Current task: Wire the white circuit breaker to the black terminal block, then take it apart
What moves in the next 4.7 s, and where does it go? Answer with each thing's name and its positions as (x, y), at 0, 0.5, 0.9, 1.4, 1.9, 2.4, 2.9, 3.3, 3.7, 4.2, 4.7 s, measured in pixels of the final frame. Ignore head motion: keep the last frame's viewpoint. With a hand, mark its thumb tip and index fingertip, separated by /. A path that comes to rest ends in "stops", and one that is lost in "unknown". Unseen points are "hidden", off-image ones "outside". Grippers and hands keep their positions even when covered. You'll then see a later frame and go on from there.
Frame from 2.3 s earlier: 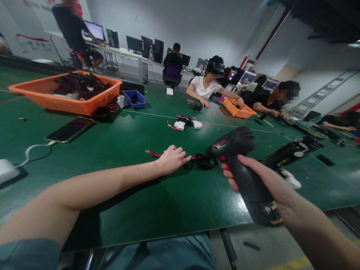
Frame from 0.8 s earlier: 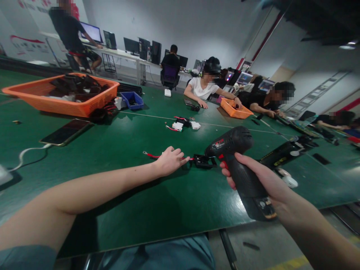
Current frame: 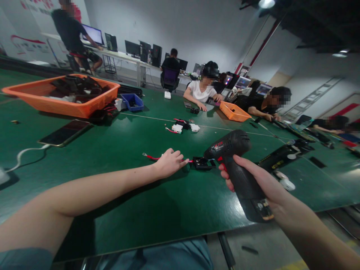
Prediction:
black cordless drill: (237, 165) (238, 165) (238, 165) (238, 165) (238, 165) (238, 165) (237, 166) (236, 165) (237, 167) (238, 169) (247, 150)
right hand: (228, 158)/(222, 163) (228, 158)/(222, 164) (228, 158)/(223, 165) (229, 158)/(222, 163) (229, 158)/(223, 164) (229, 158)/(223, 164) (229, 158)/(222, 164) (229, 160)/(221, 163) (227, 162)/(222, 166) (228, 162)/(222, 168) (241, 147)/(232, 150)

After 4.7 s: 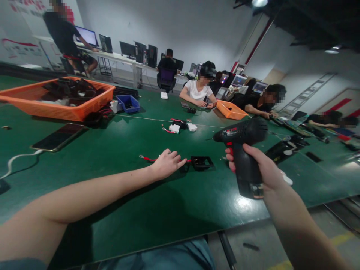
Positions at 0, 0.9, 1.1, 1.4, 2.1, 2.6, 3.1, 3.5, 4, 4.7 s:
black cordless drill: (243, 149) (218, 152) (217, 152) (221, 156) stops
white breaker and black terminal block wired together: (190, 160) (180, 160) (178, 160) (178, 160) (180, 160) (178, 161) (174, 161) stops
left hand: (177, 163)/(186, 160) (179, 164)/(190, 160) (181, 164)/(190, 160) (181, 164)/(190, 160) (182, 165)/(188, 160) (182, 163)/(186, 158) (185, 168)/(192, 164) (191, 222)/(182, 217) (188, 216)/(182, 209) (192, 208)/(183, 205)
right hand: (237, 145)/(229, 149) (217, 156)/(223, 157) (218, 157)/(224, 157) (217, 153)/(218, 149) (202, 170)/(199, 157) (202, 171)/(199, 156) (208, 165)/(205, 154) (200, 180)/(207, 184) (183, 204)/(193, 201) (180, 185)/(190, 188)

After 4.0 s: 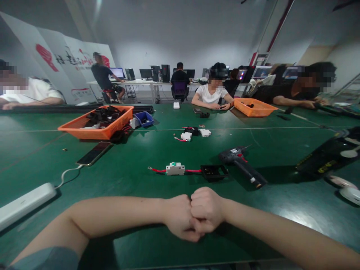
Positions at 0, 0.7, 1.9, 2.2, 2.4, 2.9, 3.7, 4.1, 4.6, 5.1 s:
left hand: (199, 236)/(194, 227) (203, 227)/(193, 221) (202, 227)/(193, 223) (202, 227)/(193, 223) (202, 227)/(192, 223) (202, 227)/(193, 223) (203, 228)/(193, 223) (203, 227)/(192, 222) outside outside/(189, 259)
right hand: (190, 221)/(203, 219) (187, 199)/(200, 202) (187, 195)/(198, 203) (187, 194)/(198, 203) (187, 194)/(198, 203) (186, 194)/(198, 203) (191, 195)/(201, 202) (191, 194)/(201, 202) (189, 239)/(194, 234) (193, 236)/(195, 231)

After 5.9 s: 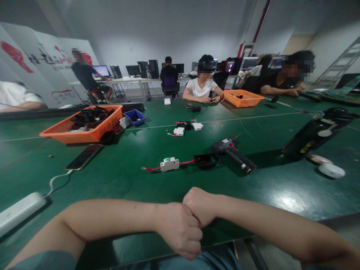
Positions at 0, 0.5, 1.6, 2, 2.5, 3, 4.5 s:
left hand: (200, 255)/(188, 242) (200, 255)/(188, 242) (199, 256)/(188, 241) (199, 256)/(188, 241) (200, 256)/(188, 242) (201, 255)/(188, 241) (202, 202)/(193, 201)
right hand: (191, 222)/(193, 217) (190, 222)/(193, 217) (190, 221)/(193, 217) (190, 221)/(193, 217) (191, 221)/(193, 217) (191, 221)/(193, 217) (180, 222)/(190, 218)

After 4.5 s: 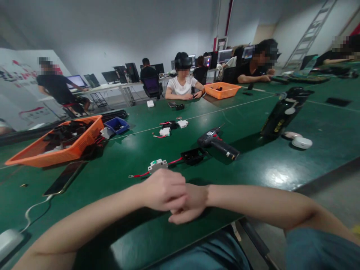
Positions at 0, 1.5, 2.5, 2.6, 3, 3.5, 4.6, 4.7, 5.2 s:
white breaker and black terminal block wired together: (172, 163) (183, 159) (179, 157) (177, 157) (164, 154) (141, 150) (124, 154) stops
left hand: (188, 197)/(180, 198) (180, 163)/(189, 157) (182, 160)/(184, 153) (181, 159)/(182, 152) (169, 154)/(165, 153) (145, 148)/(139, 148) (126, 146)/(121, 149) (127, 145)/(123, 148) (130, 144)/(123, 146)

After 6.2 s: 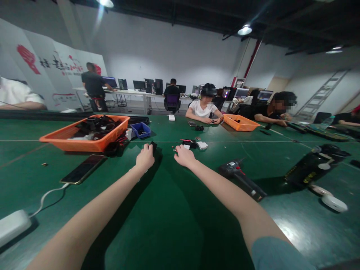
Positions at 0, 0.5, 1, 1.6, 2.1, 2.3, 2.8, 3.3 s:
short red wire: (175, 151) (176, 156) (184, 193) (188, 198) stops
white circuit breaker: (186, 148) (186, 148) (186, 148) (185, 148) (187, 155) (191, 163) (193, 167) (192, 167)
right hand: (175, 154)/(176, 151) (176, 159)/(176, 157) (186, 198)/(183, 196) (185, 156)/(184, 153) (188, 163)/(186, 157) (193, 171)/(190, 166) (197, 177)/(193, 170) (197, 177)/(193, 170)

